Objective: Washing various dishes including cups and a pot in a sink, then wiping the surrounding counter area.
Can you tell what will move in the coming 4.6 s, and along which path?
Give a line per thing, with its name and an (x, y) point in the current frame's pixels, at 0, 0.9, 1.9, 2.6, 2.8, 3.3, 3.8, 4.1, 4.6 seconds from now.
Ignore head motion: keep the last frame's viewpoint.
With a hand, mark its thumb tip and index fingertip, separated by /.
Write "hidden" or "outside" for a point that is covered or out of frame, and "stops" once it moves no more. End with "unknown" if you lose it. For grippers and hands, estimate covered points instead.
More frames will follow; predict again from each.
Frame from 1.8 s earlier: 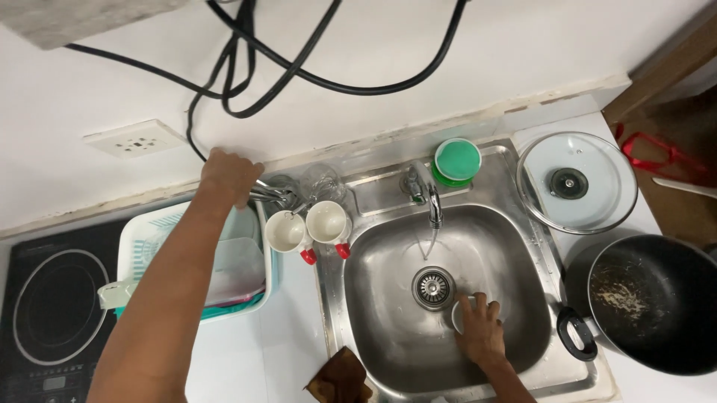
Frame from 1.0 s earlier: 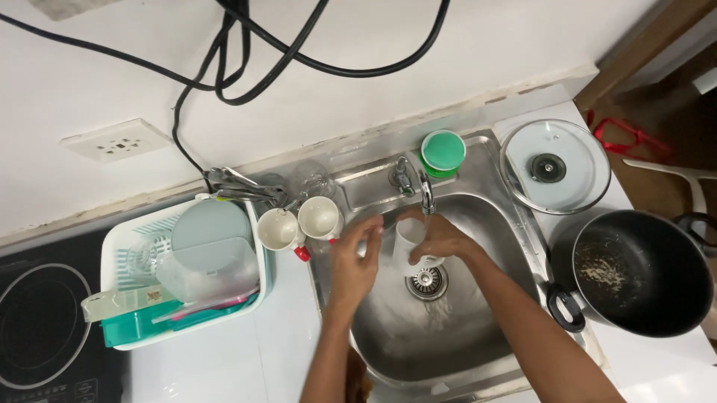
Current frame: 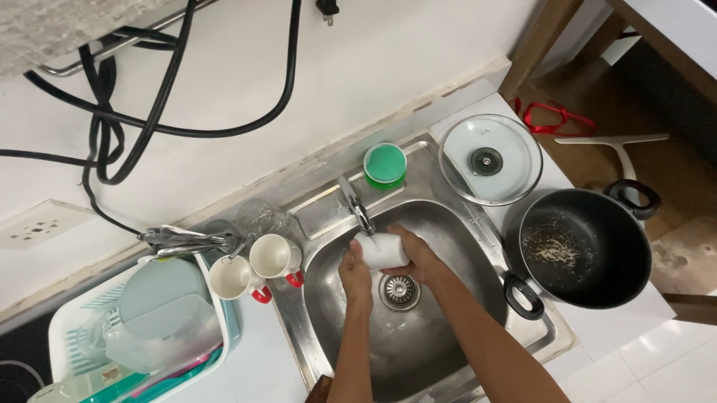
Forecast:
plain white mug: (382, 250) (386, 255) (373, 250) (381, 244) (376, 239) (405, 304) (358, 310) (318, 316) (267, 313)
left hand: (354, 240)/(368, 250) (409, 273)/(393, 273) (376, 247)/(371, 253) (396, 266)/(395, 257) (399, 254)/(392, 239) (383, 293)/(389, 292) (381, 319)/(375, 309) (335, 330)/(336, 328) (285, 329)/(286, 324)
right hand: (384, 225)/(386, 240) (380, 233)/(381, 244) (390, 237)/(394, 240) (417, 296)/(412, 300) (436, 306)/(419, 296) (416, 337)/(412, 291) (407, 268)/(404, 262) (356, 219)/(365, 203) (360, 201)/(378, 207)

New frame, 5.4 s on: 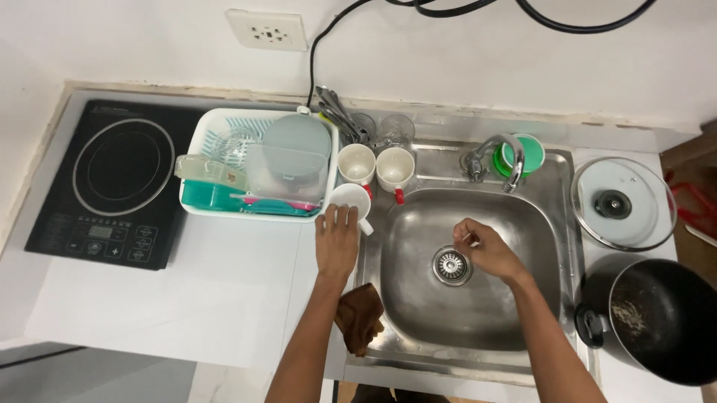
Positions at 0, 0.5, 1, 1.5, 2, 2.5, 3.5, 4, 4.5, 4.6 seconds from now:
glass pot lid with black knob: (622, 205) (622, 205) (622, 205) (622, 205) (622, 205) (624, 205) (516, 269) (520, 310) (446, 290) (446, 296)
dark cooking pot with black handles: (658, 319) (658, 319) (658, 319) (658, 319) (658, 319) (658, 319) (654, 314) (632, 305) (566, 304) (560, 303)
left hand: (353, 226)/(353, 211) (428, 300)/(418, 282) (451, 274)/(453, 278) (465, 266)/(461, 265) (518, 282)/(502, 252) (585, 218)/(561, 220) (468, 299)/(465, 284) (455, 350)/(457, 331) (407, 330)/(405, 313) (399, 344)/(401, 324)
right hand: (456, 243)/(455, 239) (438, 285)/(438, 286) (462, 292)/(451, 304) (501, 293)/(501, 293) (488, 347)/(485, 299) (578, 373)/(567, 364) (596, 343)/(600, 328) (598, 341)/(603, 332) (599, 341)/(608, 340) (596, 342)/(630, 383)

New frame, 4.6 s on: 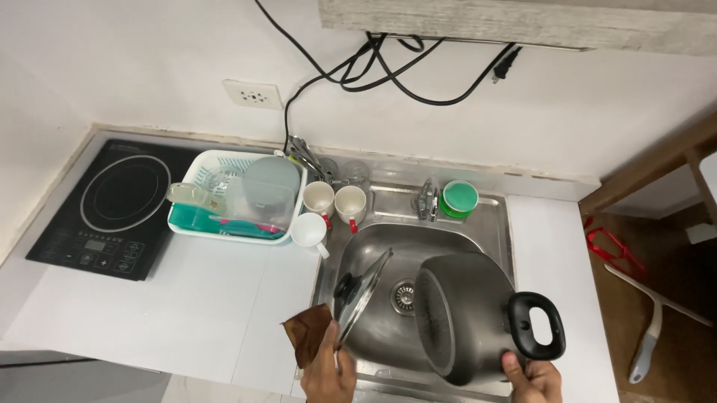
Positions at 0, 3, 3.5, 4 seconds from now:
glass pot lid with black knob: (362, 297) (252, 382) (222, 372) (126, 384)
dark cooking pot with black handles: (476, 319) hidden hidden (343, 222)
left hand: (329, 346)/(331, 326) outside/(253, 382) outside/(235, 375) outside

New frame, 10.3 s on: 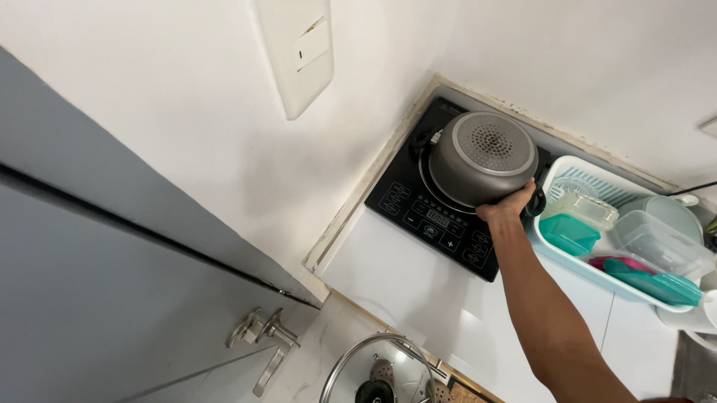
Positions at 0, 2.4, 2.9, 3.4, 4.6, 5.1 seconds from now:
glass pot lid with black knob: hidden hidden (472, 354) (590, 336) (486, 144) (479, 144)
right hand: (532, 169)/(505, 182) (521, 158)/(511, 193) (498, 295)/(465, 306) (595, 307)/(557, 302) (469, 130)/(479, 127) (460, 132)/(477, 119)

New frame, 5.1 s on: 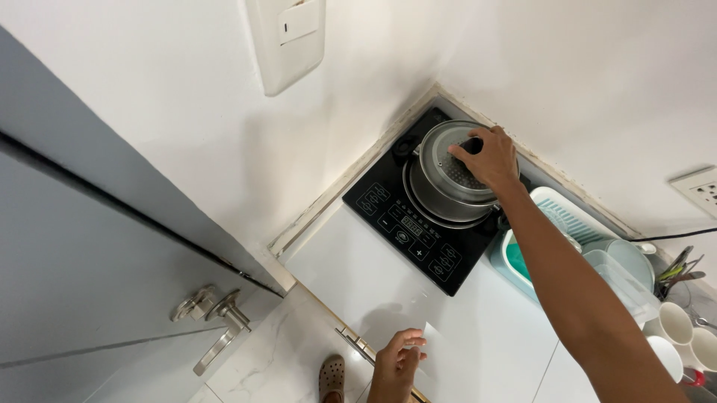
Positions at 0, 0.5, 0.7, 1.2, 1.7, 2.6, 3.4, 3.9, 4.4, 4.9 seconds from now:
brown cloth: outside outside outside outside outside (442, 332) (506, 314) (607, 393) (549, 345) (470, 327)
left hand: (415, 347)/(423, 334) (413, 358)/(422, 346) (416, 369)/(426, 356) outside outside (420, 334)/(415, 318) (494, 326)/(495, 305) outside/(612, 390) (532, 354)/(550, 340) (457, 341)/(463, 322)
right hand: (448, 145)/(467, 135) (468, 160)/(490, 137) (485, 245)/(497, 230) outside outside outside outside outside stops

